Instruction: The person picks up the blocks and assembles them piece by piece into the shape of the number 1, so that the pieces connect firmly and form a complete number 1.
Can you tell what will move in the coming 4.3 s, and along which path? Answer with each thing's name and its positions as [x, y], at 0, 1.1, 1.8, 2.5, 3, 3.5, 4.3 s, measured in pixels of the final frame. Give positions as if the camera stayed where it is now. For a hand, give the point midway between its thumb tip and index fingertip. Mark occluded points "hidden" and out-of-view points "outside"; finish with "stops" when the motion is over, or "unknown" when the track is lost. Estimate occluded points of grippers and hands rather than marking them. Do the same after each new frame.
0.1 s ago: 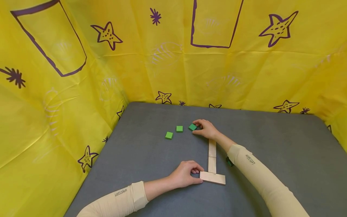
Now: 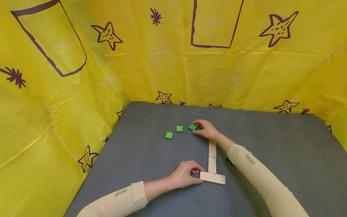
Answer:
dark green square block: [192, 127] [193, 128] [200, 126] [205, 128] [210, 129] [211, 131] [211, 133]
right hand: [191, 128] [191, 129] [199, 127] [204, 128] [209, 130] [210, 132] [210, 134]

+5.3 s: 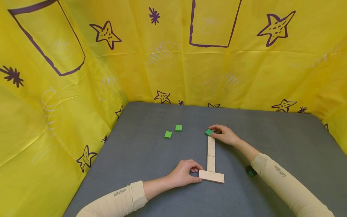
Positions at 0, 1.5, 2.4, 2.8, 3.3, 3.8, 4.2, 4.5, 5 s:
left hand: [201, 178] [189, 151] [171, 133] [167, 133] [167, 133] stops

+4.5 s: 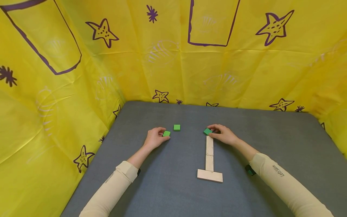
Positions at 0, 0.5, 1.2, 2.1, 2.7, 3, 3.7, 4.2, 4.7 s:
light green square block: [166, 134] [168, 134] [177, 135] [190, 134] [196, 134] [199, 134] [201, 134] stops
left hand: [166, 135] [167, 134] [177, 135] [190, 134] [197, 135] [199, 134] [202, 134] stops

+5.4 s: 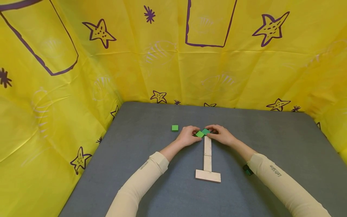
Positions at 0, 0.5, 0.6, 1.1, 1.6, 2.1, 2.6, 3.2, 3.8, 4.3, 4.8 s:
left hand: [199, 134] [197, 134] [196, 134] [193, 132] [187, 128] [179, 126] [172, 125] [168, 126] [169, 128] [171, 128] [172, 129]

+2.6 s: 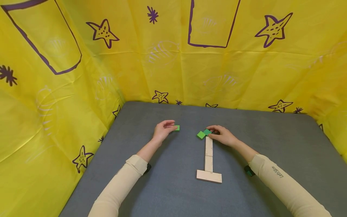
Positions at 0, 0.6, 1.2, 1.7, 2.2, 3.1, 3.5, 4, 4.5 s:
light green square block: [177, 128] [177, 128] [177, 128] [177, 128] [176, 128] [177, 128] [180, 129] [183, 129] [187, 131]
left hand: [174, 125] [170, 126] [170, 128] [173, 128] [173, 129] [175, 130] [177, 130] [180, 131] [184, 133]

